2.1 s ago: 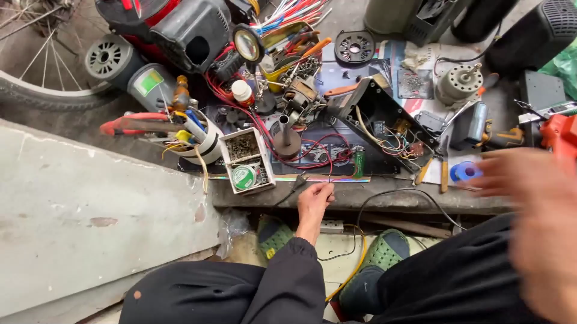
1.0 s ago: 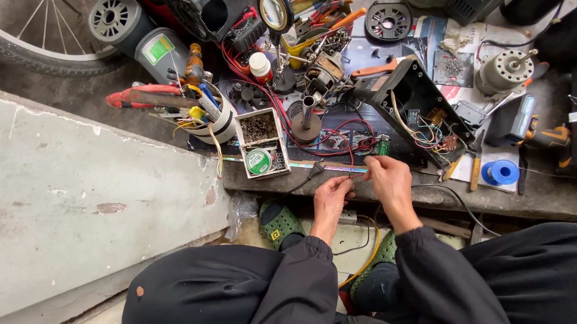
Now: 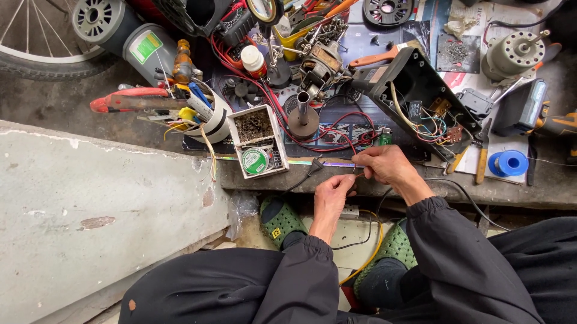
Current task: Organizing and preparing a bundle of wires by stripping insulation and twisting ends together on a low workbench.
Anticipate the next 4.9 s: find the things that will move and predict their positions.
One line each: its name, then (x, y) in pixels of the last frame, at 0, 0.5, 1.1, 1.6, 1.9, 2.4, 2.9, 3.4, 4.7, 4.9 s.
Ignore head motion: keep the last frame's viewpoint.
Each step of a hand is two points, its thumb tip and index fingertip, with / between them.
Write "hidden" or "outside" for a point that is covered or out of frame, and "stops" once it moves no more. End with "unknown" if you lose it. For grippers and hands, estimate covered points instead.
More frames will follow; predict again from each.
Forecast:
thin red and black wire: (354, 165) (356, 166) (354, 165) (358, 164) (359, 165) (359, 169) (360, 166) (360, 166) (372, 167) (374, 166)
left hand: (356, 178)/(354, 176) (355, 175)/(355, 175) (344, 170)/(350, 171) (360, 151)/(355, 148) (359, 153)/(356, 148) (363, 160)/(360, 155) (364, 161)/(363, 155) (357, 136)/(354, 130) (369, 141)/(376, 140) (371, 143)/(374, 143)
right hand: (358, 159)/(356, 158) (359, 159)/(357, 156) (359, 161)/(356, 159) (358, 170)/(359, 167) (362, 177)/(361, 172) (345, 142)/(348, 135) (350, 142)/(347, 137) (355, 142)/(352, 136) (376, 134)/(371, 132) (376, 134)/(373, 136)

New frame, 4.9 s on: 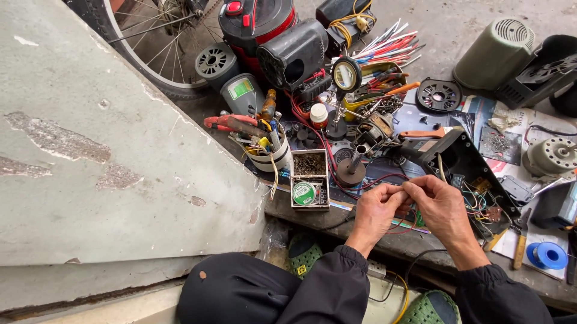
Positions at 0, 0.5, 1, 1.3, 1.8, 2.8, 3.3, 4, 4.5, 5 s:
thin red and black wire: (404, 214) (402, 218) (405, 221) (406, 221) (404, 219) (393, 222) (386, 211) (381, 220) stops
left hand: (405, 194)/(406, 195) (405, 195)/(405, 196) (406, 197)/(408, 197) (405, 199)/(406, 198) (404, 195)/(404, 196) (398, 194)/(397, 192) (375, 182)/(377, 180) (375, 181)/(380, 182) (312, 234)/(324, 243) (347, 240)/(332, 224)
right hand: (409, 188)/(406, 189) (408, 188)/(410, 191) (410, 190)/(409, 192) (409, 191)/(411, 195) (408, 187)/(413, 182) (393, 209)/(394, 211) (395, 206)/(403, 204) outside (526, 148)/(522, 142) (482, 157)/(478, 158)

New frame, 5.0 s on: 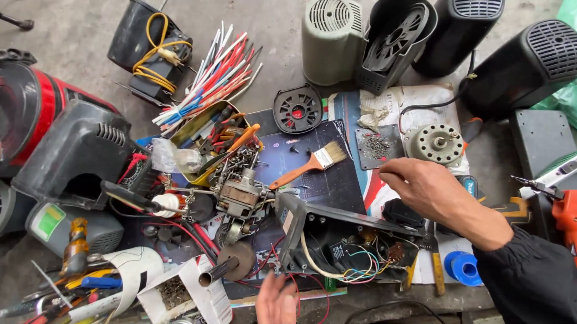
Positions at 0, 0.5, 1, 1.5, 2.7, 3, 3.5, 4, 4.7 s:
thin red and black wire: (298, 293) (298, 293) (298, 293) (298, 293) (289, 268) (299, 316) outside outside outside
open black plastic housing with wiring: (344, 245) (334, 248) (332, 259) (334, 264) stops
small black device with square base: (402, 214) (395, 212) (420, 188) (418, 194) stops
left hand: (288, 300)/(269, 278) (285, 289)/(278, 270) (278, 300)/(272, 280) (251, 297)/(250, 271) (281, 247)/(280, 250) (299, 293)/(298, 284) outside outside outside
right hand: (385, 178)/(383, 174) (398, 225)/(380, 196) (419, 203)/(422, 169) (376, 211)/(392, 213) outside outside outside/(353, 305) stops

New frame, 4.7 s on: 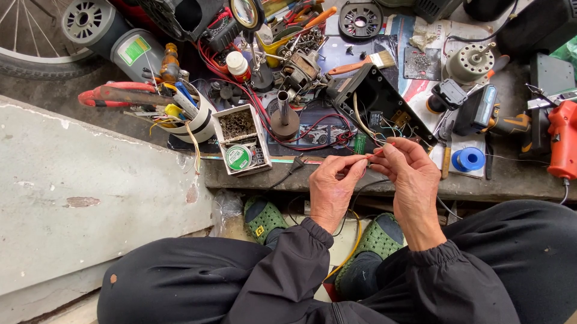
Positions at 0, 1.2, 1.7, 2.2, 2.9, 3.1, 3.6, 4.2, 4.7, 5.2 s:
thin red and black wire: (364, 163) (365, 163) (364, 163) (364, 163) (364, 161) (365, 161) (368, 160) (362, 159) (358, 159) (350, 166)
short red heat-shrink tube: (377, 151) (373, 156) (372, 156) (373, 157) hidden hidden hidden (376, 145) (371, 148) (350, 152)
left hand: (364, 163)/(364, 155) (363, 164)/(363, 157) (363, 164)/(362, 157) (363, 163)/(362, 156) (362, 163)/(362, 154) (362, 162)/(361, 154) (362, 162)/(363, 155) (359, 166)/(356, 148) (357, 165)/(357, 147) (352, 157)/(348, 150)
right hand: (387, 146)/(389, 140) (386, 145)/(389, 144) (385, 145)/(388, 144) (381, 146)/(387, 144) (380, 146)/(384, 152) (380, 146)/(382, 152) (375, 150)/(375, 155) (368, 151)/(372, 151) (360, 155)/(362, 158) (343, 165)/(341, 164)

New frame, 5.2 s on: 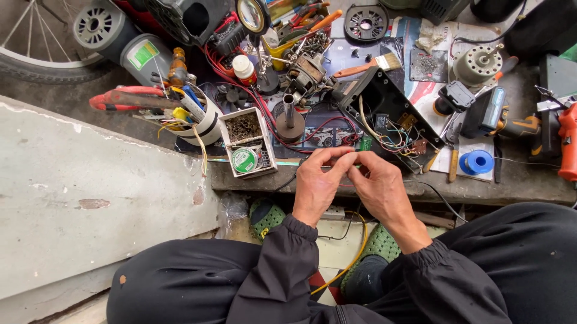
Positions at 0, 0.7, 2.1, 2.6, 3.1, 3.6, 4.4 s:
thin red and black wire: (353, 166) (330, 163) (327, 159) stops
short red heat-shrink tube: (353, 151) (323, 156) (318, 146) (322, 152) (325, 151) (320, 143) (318, 143)
left hand: (356, 157)/(351, 149) (318, 146)/(316, 148) (328, 152)/(328, 151) (316, 141)/(318, 145) (318, 144)/(324, 142) (327, 149)/(325, 145) (324, 147)/(323, 146)
right hand: (346, 165)/(344, 163) (329, 165)/(327, 162) (329, 159)/(328, 161) (328, 158)/(328, 160) stops

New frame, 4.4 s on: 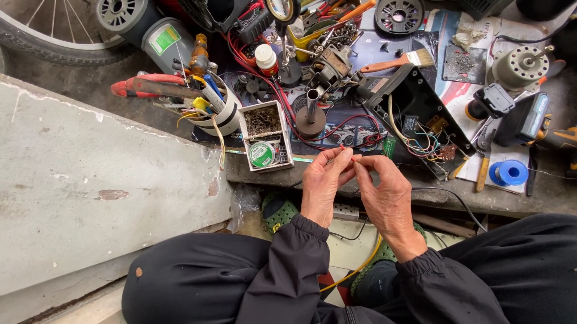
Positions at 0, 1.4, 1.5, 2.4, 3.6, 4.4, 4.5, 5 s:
thin red and black wire: (353, 162) (357, 161) (358, 162) (357, 161) (371, 162) (374, 175) (374, 175) hidden
short red heat-shrink tube: (343, 148) (345, 149) (345, 148) (350, 154) (367, 135) hidden hidden hidden
left hand: (349, 152)/(347, 150) (356, 157)/(354, 156) (357, 156)/(355, 156) (326, 143)/(335, 143) (271, 155)/(270, 151) (281, 123)/(311, 153) (304, 108)/(327, 119) (345, 22)/(339, 19)
right hand: (356, 163)/(357, 164) (358, 162)/(356, 161) (359, 162)/(356, 161) (358, 166)/(357, 163) (369, 150)/(368, 147) (375, 128)/(368, 131) (397, 121)/(409, 61) (472, 122)/(495, 73)

